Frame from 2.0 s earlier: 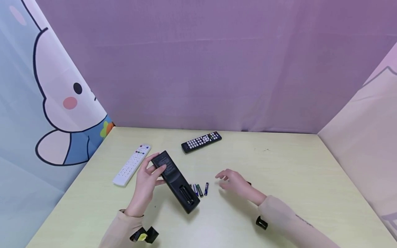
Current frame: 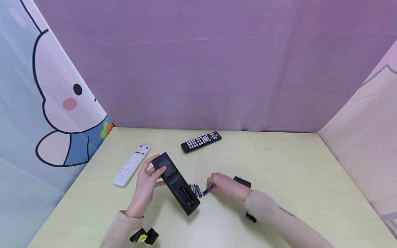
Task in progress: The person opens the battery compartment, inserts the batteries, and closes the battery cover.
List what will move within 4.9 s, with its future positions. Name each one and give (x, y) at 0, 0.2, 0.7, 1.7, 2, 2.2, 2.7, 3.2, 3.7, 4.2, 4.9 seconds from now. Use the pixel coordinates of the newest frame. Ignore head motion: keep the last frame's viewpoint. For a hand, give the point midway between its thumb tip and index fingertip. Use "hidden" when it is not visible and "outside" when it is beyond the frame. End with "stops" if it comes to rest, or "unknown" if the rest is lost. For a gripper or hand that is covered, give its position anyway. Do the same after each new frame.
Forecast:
large black remote control: (176, 183) (176, 183) (178, 183) (184, 185) (186, 185) (188, 185) stops
blue battery: (208, 189) (208, 188) (210, 183) (210, 185) (209, 186) (208, 186) (204, 192) (202, 193) (201, 195) stops
left hand: (160, 162) (160, 161) (162, 161) (167, 162) (170, 162) stops
right hand: (208, 191) (208, 190) (209, 188) (208, 185) (207, 186) (205, 186) (200, 189) (198, 190) (199, 193) (196, 201) (197, 204)

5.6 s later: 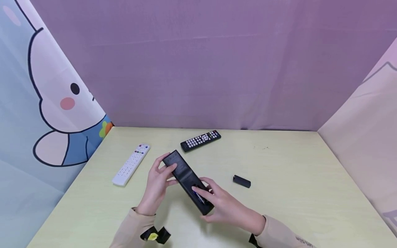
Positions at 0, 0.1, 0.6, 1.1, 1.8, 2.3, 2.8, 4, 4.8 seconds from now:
large black remote control: (189, 182) (189, 182) (187, 182) (187, 182) (185, 183) (180, 183) (172, 184) (167, 186) (167, 185)
blue battery: (200, 198) (200, 198) (199, 197) (198, 197) (195, 196) (189, 195) (180, 197) (176, 197) (176, 197)
left hand: (171, 160) (171, 160) (170, 161) (169, 161) (167, 162) (162, 162) (154, 165) (149, 165) (150, 165)
right hand: (196, 203) (196, 203) (196, 204) (195, 205) (194, 204) (194, 202) (198, 191) stops

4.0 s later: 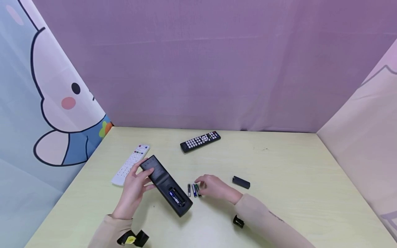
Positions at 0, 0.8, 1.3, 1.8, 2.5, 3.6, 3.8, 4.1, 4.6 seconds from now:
large black remote control: (166, 186) (167, 185) (167, 185) (168, 185) (170, 185) (175, 182) stops
blue battery: (175, 198) (175, 197) (177, 197) (178, 197) (179, 197) (183, 192) (184, 191) stops
green battery: (198, 190) (199, 188) (201, 186) (203, 179) (203, 180) (198, 187) (197, 189) (194, 190) (193, 190)
left hand: (149, 165) (149, 165) (150, 164) (150, 165) (153, 165) (155, 162) (156, 162) stops
right hand: (196, 188) (196, 189) (198, 188) (200, 180) (201, 178) (198, 189) (197, 192) (195, 195) (195, 195)

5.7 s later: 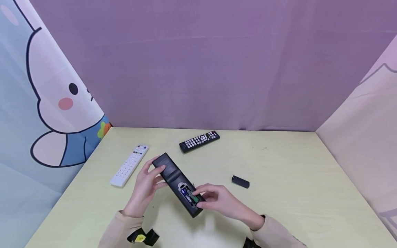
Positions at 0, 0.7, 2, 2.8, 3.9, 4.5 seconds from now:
right hand: (194, 201) (194, 199) (195, 199) (203, 194) (228, 181) (234, 181)

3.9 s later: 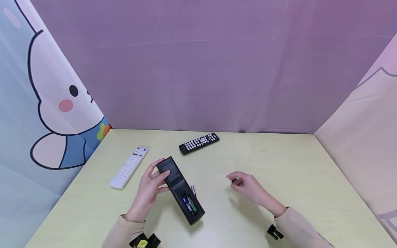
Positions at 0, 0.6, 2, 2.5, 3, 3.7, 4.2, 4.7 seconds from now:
large black remote control: (181, 190) (180, 191) (180, 189) (181, 188) (182, 186) (184, 184) (186, 182) (187, 182)
blue battery: (189, 205) (188, 206) (188, 203) (190, 201) (192, 198) (194, 196) (196, 194) (197, 193)
green battery: (192, 204) (192, 206) (192, 203) (194, 199) (196, 197) (199, 195) (200, 193) (201, 191)
black battery cover: (238, 182) (239, 183) (238, 181) (233, 180) (228, 180) (221, 181) (213, 184) (208, 186)
right hand: (228, 183) (233, 183) (232, 179) (227, 176) (222, 175) (217, 176) (209, 181) (203, 185)

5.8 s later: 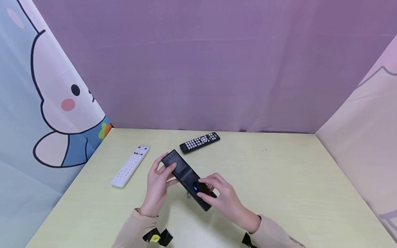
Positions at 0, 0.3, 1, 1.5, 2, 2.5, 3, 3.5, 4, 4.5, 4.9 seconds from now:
right hand: (198, 189) (196, 189) (193, 195) (195, 194) (196, 195) stops

